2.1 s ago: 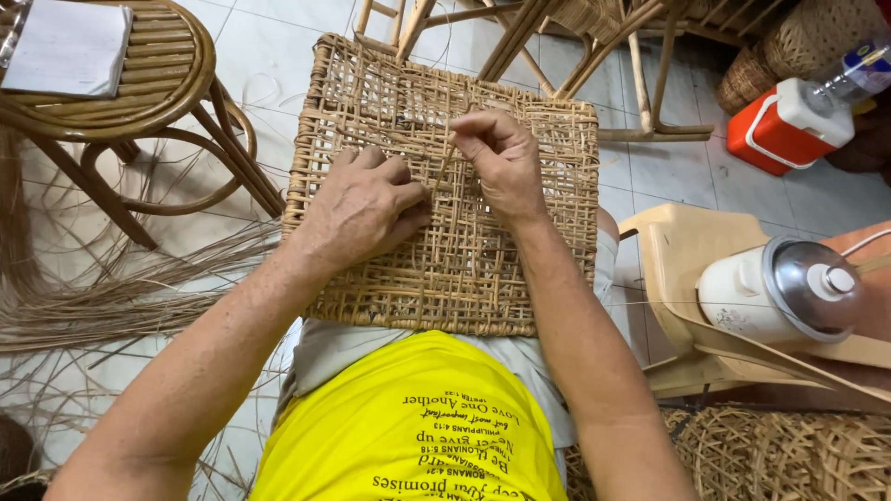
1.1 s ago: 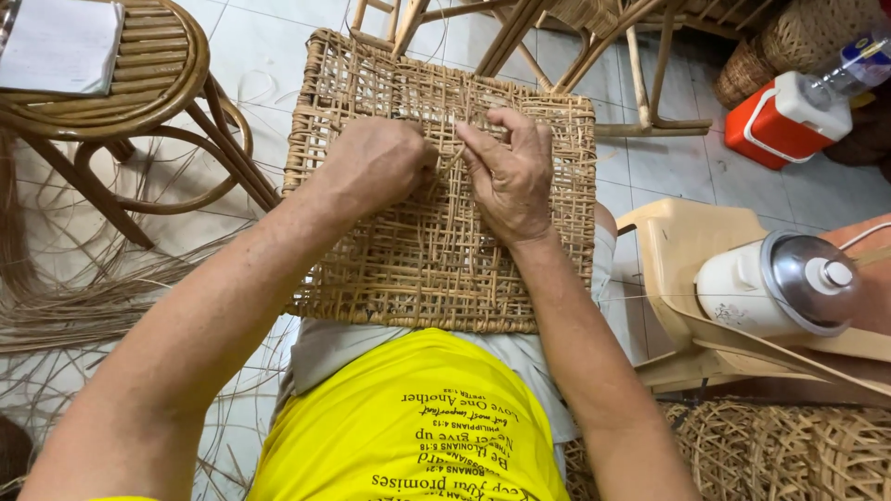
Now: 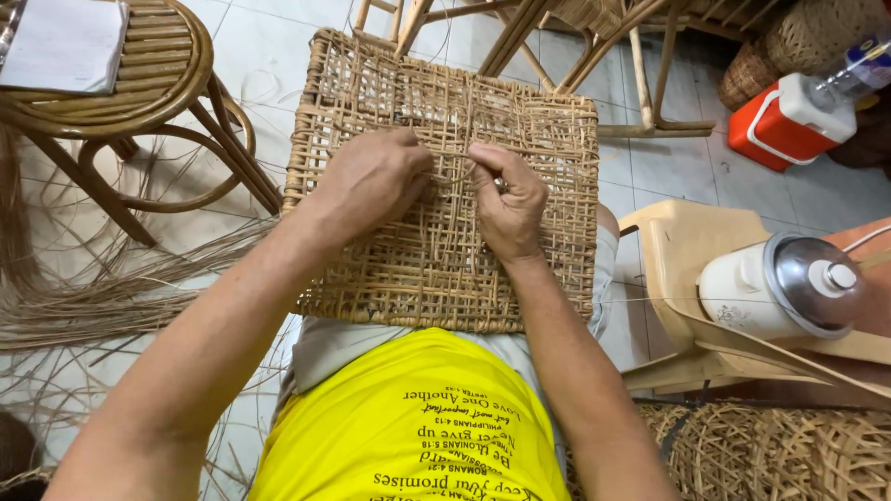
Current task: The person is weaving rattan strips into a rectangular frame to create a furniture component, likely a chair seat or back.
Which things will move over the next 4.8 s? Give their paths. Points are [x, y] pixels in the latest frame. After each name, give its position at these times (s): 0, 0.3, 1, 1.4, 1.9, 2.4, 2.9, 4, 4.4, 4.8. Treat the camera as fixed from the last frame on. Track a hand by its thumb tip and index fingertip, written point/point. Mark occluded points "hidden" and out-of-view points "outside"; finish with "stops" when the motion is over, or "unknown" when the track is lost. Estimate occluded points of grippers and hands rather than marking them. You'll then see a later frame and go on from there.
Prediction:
left hand: [420, 174]/[416, 180] [379, 219]/[374, 212] [395, 202]/[406, 196] [396, 205]/[405, 201] [422, 171]/[406, 172] [428, 173]/[426, 170] [427, 175]/[426, 172] [410, 181]/[416, 174] stops
right hand: [472, 163]/[467, 152] [471, 159]/[471, 148] [463, 165]/[460, 154] [466, 163]/[463, 154] [464, 164]/[461, 157] [468, 163]/[466, 156] [461, 150]/[454, 148] [458, 159]/[459, 150] stops

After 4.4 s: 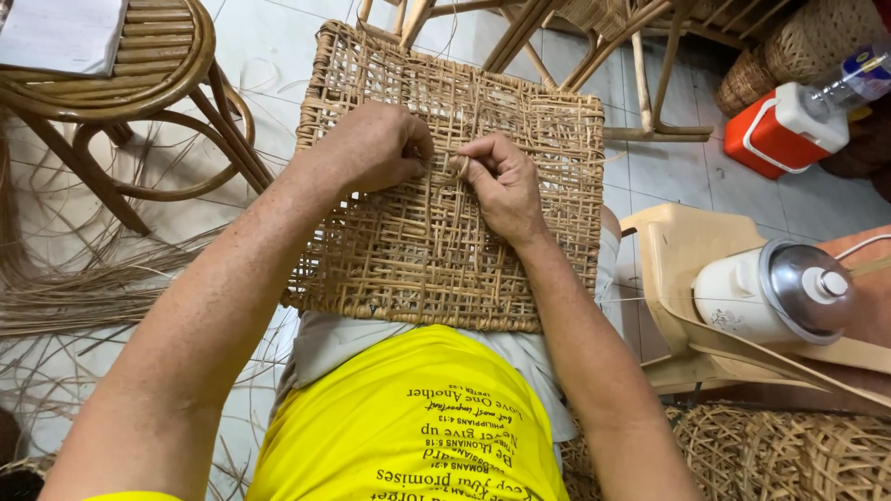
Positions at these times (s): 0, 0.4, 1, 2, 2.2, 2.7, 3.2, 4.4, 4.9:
short rattan strip: [457, 161] [460, 160] [455, 158] [453, 165] [452, 172] [450, 185] [445, 182] [439, 175] [436, 180]
left hand: [419, 172]/[425, 167] [418, 173]/[426, 167] [422, 174]/[435, 178] [419, 172]/[423, 171] [416, 171]/[421, 172] [419, 167]/[417, 167] [412, 168]/[416, 164] [436, 146]/[426, 137] [433, 118]/[437, 121]
right hand: [461, 158]/[460, 147] [463, 153]/[463, 143] [466, 159]/[460, 152] [455, 158]/[455, 150] [460, 166]/[453, 158] [459, 178]/[449, 180] [449, 183]/[447, 184] [445, 188]/[437, 184] [434, 191]/[434, 182]

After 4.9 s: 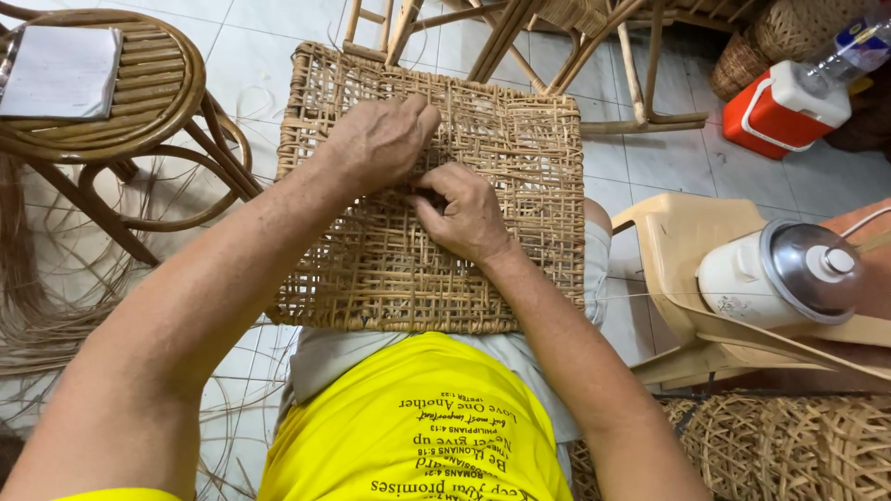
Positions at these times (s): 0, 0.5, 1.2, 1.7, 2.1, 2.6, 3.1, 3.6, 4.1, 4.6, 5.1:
short rattan strip: [415, 189] [414, 187] [416, 190] [424, 163] [409, 154] [413, 166] [417, 156] [420, 144] [414, 141] [423, 133] [425, 130]
left hand: [407, 130]/[412, 132] [419, 136]/[419, 139] [431, 169]/[430, 157] [441, 90]/[440, 112] [404, 143]/[400, 136] [402, 250]/[404, 226] [395, 225]/[401, 214] [398, 161]/[407, 157] [397, 163]/[402, 158] [392, 160]/[398, 154] [378, 152]/[375, 150]
right hand: [414, 200]/[413, 192] [415, 200]/[417, 194] [415, 202]/[419, 197] [424, 182]/[421, 181] [419, 149]/[424, 161] [418, 143]/[425, 153] [424, 133]/[428, 147] [422, 120]/[418, 123] [421, 122]/[415, 128] [440, 117]/[427, 111] [436, 160]/[436, 155]

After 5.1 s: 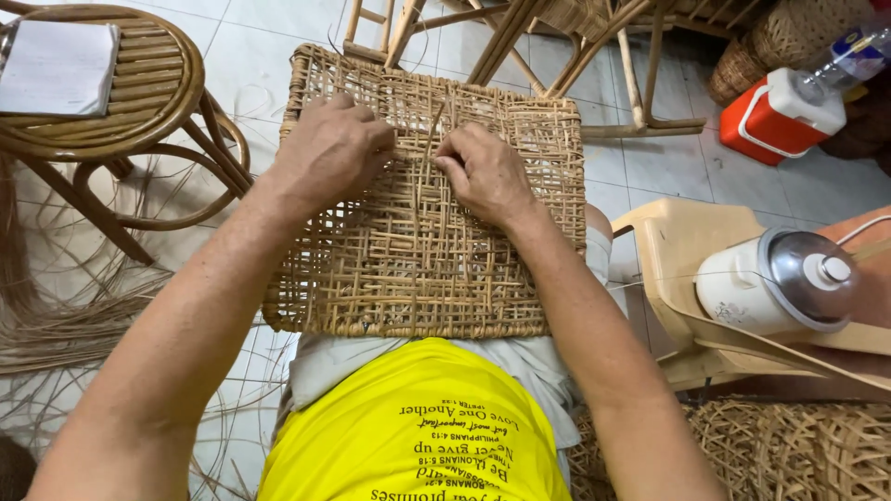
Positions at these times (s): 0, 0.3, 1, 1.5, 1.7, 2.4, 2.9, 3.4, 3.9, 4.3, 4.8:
short rattan strip: [433, 134] [433, 134] [418, 144] [431, 146] [428, 147] [426, 155] [434, 153] [435, 155] [430, 162] [429, 155] [430, 163]
left hand: [385, 156]/[381, 154] [376, 165]/[380, 173] [402, 154]/[397, 151] [417, 151]/[412, 145] [421, 161]/[418, 155] [411, 179]/[413, 163] [426, 150]/[412, 147] [423, 149]/[410, 144] [418, 152]/[416, 150] [424, 151]/[419, 152] [429, 156]/[406, 158]
right hand: [442, 165]/[443, 160] [443, 177]/[442, 172] [434, 142]/[426, 145] [440, 141]/[452, 131] [434, 133]/[439, 130] [433, 156]/[430, 150] [443, 162]/[437, 162] [451, 160]/[443, 173] [448, 164]/[439, 175] [440, 159]/[431, 168] [441, 163]/[433, 176]

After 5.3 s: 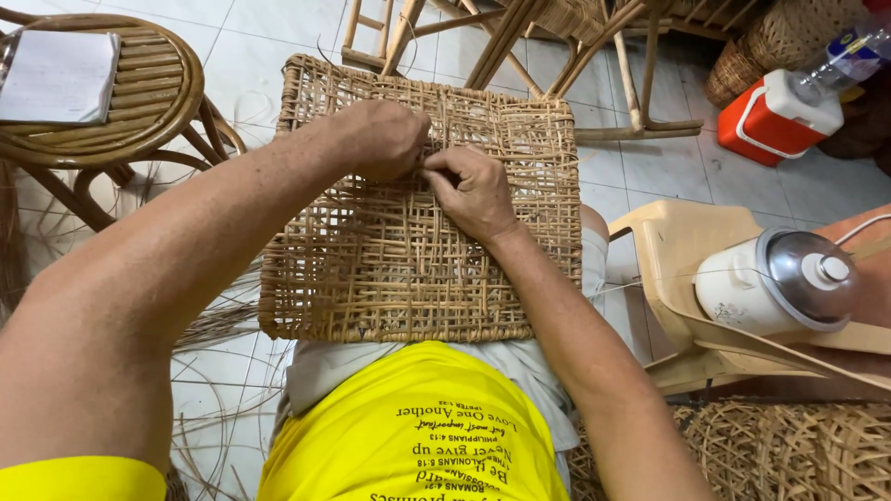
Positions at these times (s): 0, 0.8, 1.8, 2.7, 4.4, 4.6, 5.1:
woven rattan rectangular frame: [423, 207] [423, 208] [427, 207] [427, 203] [473, 135] [416, 178] [438, 191]
short rattan strip: [420, 167] [425, 143] [411, 138] [416, 131] hidden hidden hidden
left hand: [417, 150]/[397, 150] [418, 106]/[423, 92] [404, 194]/[407, 156] [413, 215]/[411, 198] outside outside outside
right hand: [427, 172]/[420, 165] [435, 153]/[426, 154] [412, 115]/[423, 130] [419, 107]/[426, 122] [588, 284]/[490, 326] [538, 304]/[517, 284] [678, 105]/[671, 37]

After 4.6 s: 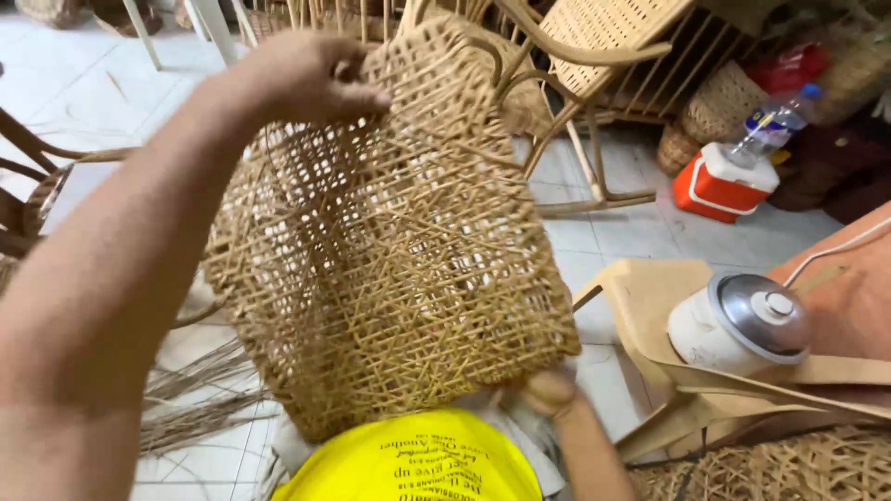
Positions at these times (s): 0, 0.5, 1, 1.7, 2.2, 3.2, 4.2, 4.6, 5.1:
woven rattan rectangular frame: [390, 250] [401, 255] [412, 250] [416, 262] [404, 266] [389, 286] [429, 184] [408, 279] [401, 296]
long rattan strip: hidden hidden hidden [230, 103] [281, 5] [350, 114] [376, 344] [385, 426] [385, 426]
left hand: [390, 102]/[366, 96] [394, 121]/[461, 95] [187, 2]/outside [404, 88]/[398, 46] [390, 79]/[379, 122] [291, 93]/[340, 152] [123, 233]/[213, 164] [206, 253]/[258, 276] [236, 324]/[240, 307]
right hand: [506, 352]/[486, 336] [557, 183]/[561, 140] [567, 173]/[558, 169] [564, 200]/[563, 186] [579, 242]/[579, 197] [627, 178]/[599, 146] [791, 194]/[707, 114] [616, 294]/[603, 224] [536, 361]/[522, 321]

